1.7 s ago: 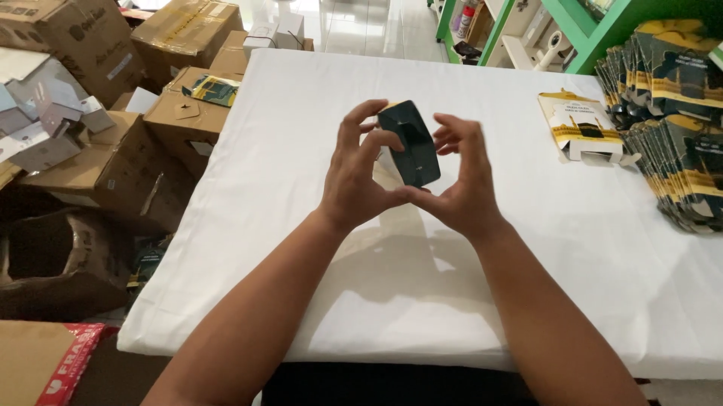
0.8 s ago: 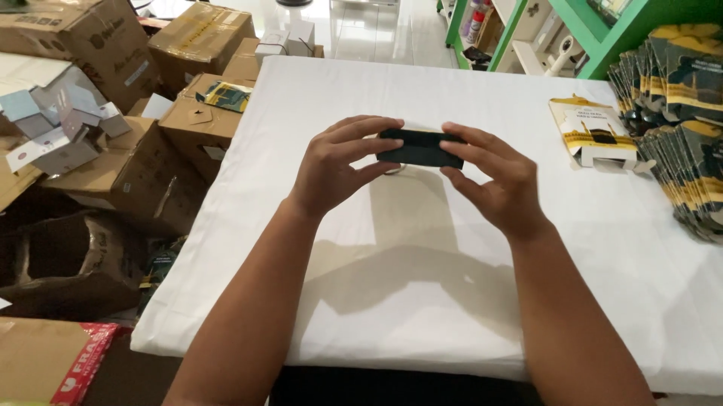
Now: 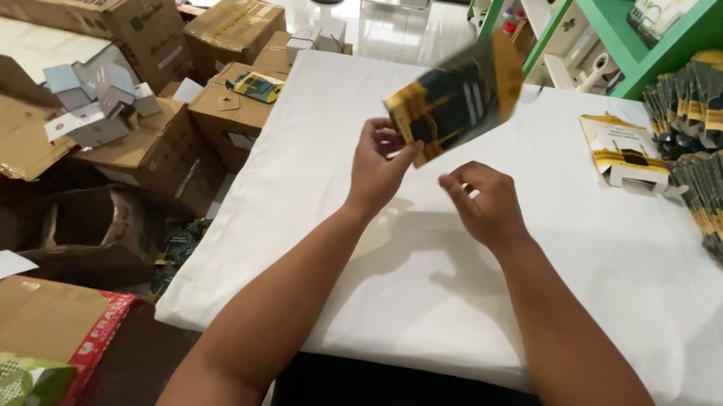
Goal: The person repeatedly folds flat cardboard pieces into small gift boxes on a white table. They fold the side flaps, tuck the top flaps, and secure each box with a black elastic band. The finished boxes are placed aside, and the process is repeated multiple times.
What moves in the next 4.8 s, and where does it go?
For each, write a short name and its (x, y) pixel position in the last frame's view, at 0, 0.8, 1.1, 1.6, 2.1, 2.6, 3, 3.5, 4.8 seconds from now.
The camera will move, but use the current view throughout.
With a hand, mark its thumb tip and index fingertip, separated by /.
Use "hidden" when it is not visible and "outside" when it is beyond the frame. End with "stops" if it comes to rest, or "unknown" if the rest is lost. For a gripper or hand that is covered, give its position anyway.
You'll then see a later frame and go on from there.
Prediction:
dark green and gold gift box: (454, 101) (440, 154) (447, 162) (458, 170) (459, 170) (462, 172) (452, 172) stops
left hand: (420, 148)/(399, 128) (455, 204)/(422, 117) (453, 204)/(425, 116) (458, 216)/(447, 128) (456, 214)/(447, 131) (453, 211)/(441, 132) (458, 210)/(434, 122) (441, 176)/(456, 145) (431, 149)/(410, 132)
right hand: (444, 174)/(449, 193) (444, 198)/(463, 132) (496, 186)/(484, 124) (478, 176)/(475, 192) (495, 147)/(497, 152) (507, 106)/(514, 115) (485, 160)/(486, 171) (479, 165)/(481, 146) (476, 170)/(507, 132)

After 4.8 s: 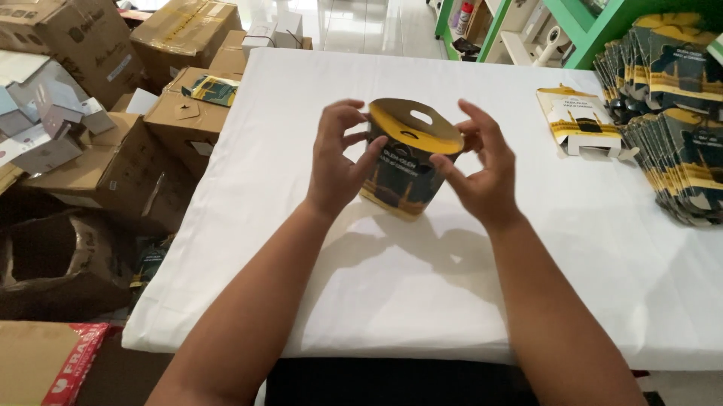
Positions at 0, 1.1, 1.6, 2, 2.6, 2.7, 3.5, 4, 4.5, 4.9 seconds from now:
dark green and gold gift box: (408, 161) (405, 177) (415, 151) (406, 155) (412, 166) (406, 164) (417, 158) (401, 164) (407, 163) (417, 162)
left hand: (387, 138)/(364, 123) (408, 165)/(400, 122) (402, 161)/(379, 147) (368, 141)/(377, 121) (401, 149)/(390, 119) (381, 140)/(384, 116) (409, 175)/(401, 153) (407, 178)/(405, 156) (407, 181)/(398, 138) (404, 178)/(394, 130)
right hand: (434, 155)/(459, 113) (423, 158)/(418, 137) (435, 151)/(437, 115) (456, 146)/(421, 128) (420, 150)/(411, 146) (427, 147)/(410, 146) (444, 140)/(426, 136) (420, 157)/(417, 155) (434, 154)/(431, 147) (458, 151)/(464, 142)

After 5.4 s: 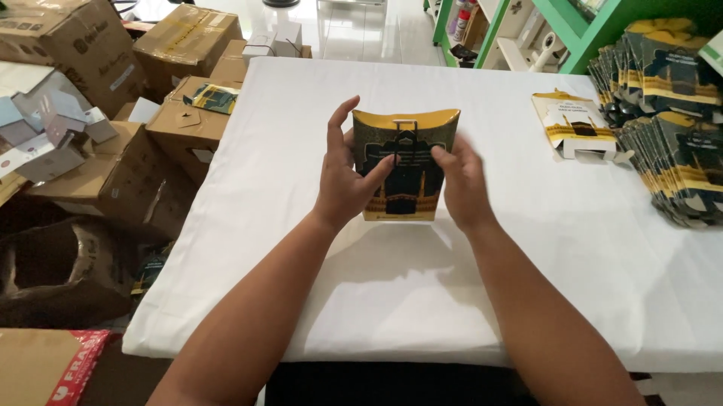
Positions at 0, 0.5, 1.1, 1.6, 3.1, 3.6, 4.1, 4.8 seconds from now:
dark green and gold gift box: (404, 166) (429, 144) (407, 140) (412, 138) (125, 314) (105, 317) hidden hidden
left hand: (395, 160)/(355, 102) (422, 178)/(383, 118) (398, 159)/(386, 136) (415, 182)/(383, 141) (33, 220)/(38, 230) (266, 118)/(244, 78) (397, 190)/(388, 159) (415, 194)/(407, 171)
right hand: (437, 149)/(441, 128) (456, 139)/(447, 122) (423, 149)/(424, 141) (435, 152)/(437, 148) (406, 174)/(395, 164) (403, 176)/(393, 165) (442, 129)/(442, 130) (686, 175)/outside

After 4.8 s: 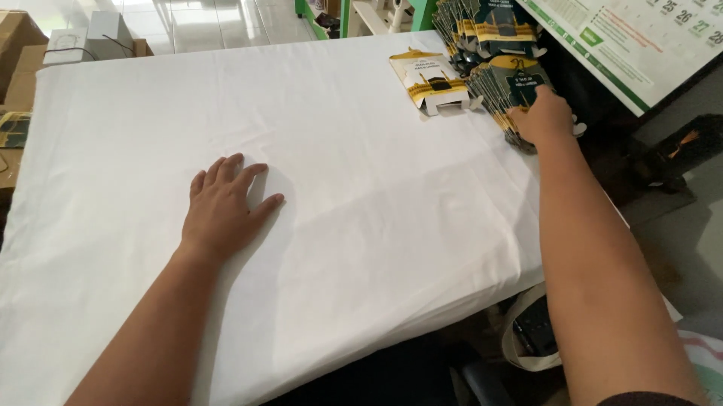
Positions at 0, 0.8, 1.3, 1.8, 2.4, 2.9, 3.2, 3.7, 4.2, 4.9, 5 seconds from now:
dark green and gold gift box: (524, 88) (517, 29) (153, 130) (119, 179) (158, 155) (160, 158) (167, 162) (147, 170) (156, 163) (59, 212) (25, 228)
left hand: (278, 195)/(265, 170) (273, 188)/(256, 158) (190, 147)/(208, 137) (195, 154)/(207, 153) (217, 158)/(217, 147) (225, 159)/(220, 145) (246, 169)/(214, 124) (264, 183)/(213, 118) (265, 177)/(211, 128) (270, 192)/(154, 117) (250, 186)/(176, 125)
right hand: (517, 109)/(543, 92) (542, 60)/(550, 52) (278, 140)/(276, 135) (289, 146)/(279, 95) (282, 135)/(277, 138) (282, 140)/(270, 135) (278, 146)/(265, 110) (265, 157)/(256, 105) (278, 145)/(263, 104) (262, 146)/(256, 109) (262, 150)/(257, 117)

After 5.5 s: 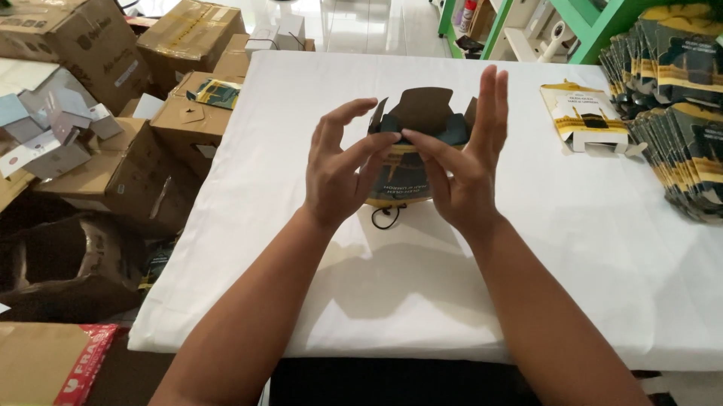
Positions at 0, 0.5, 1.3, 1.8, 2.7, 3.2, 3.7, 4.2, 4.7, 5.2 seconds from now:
left hand: (384, 141)/(393, 138) (372, 132)/(382, 128) (397, 148)/(405, 118) (415, 174)/(422, 148) (405, 169)/(411, 140) (402, 167)/(410, 151) (402, 168)/(412, 149) (377, 155)/(369, 100) (414, 185)/(414, 139) (418, 180)/(422, 146)
right hand: (424, 141)/(404, 129) (446, 132)/(443, 127) (422, 171)/(461, 120) (405, 180)/(442, 133) (413, 165)/(420, 139) (416, 158)/(433, 151) (410, 165)/(434, 150) (449, 134)/(445, 119) (420, 161)/(420, 143) (433, 151)/(451, 138)

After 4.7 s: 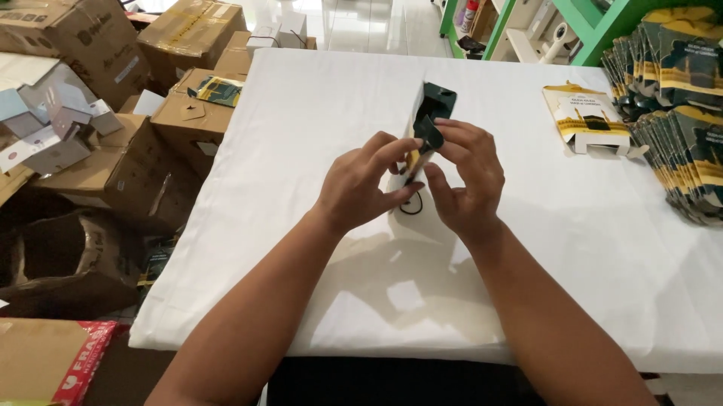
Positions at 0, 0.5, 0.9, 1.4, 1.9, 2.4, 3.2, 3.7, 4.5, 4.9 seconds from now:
left hand: (417, 184)/(419, 138) (421, 179)/(426, 145) (421, 179)/(428, 141) (402, 168)/(409, 144) (407, 170)/(402, 145) (395, 152)/(388, 126) (399, 170)/(406, 137) (401, 169)/(406, 135) (411, 171)/(423, 129) (400, 158)/(402, 110)
right hand: (424, 160)/(425, 142) (438, 150)/(455, 137) (439, 150)/(446, 138) (425, 155)/(416, 141) (427, 156)/(428, 150) (428, 149)/(445, 134) (420, 160)/(427, 157) (426, 157)/(432, 160) (420, 162)/(425, 160) (430, 149)/(429, 124)

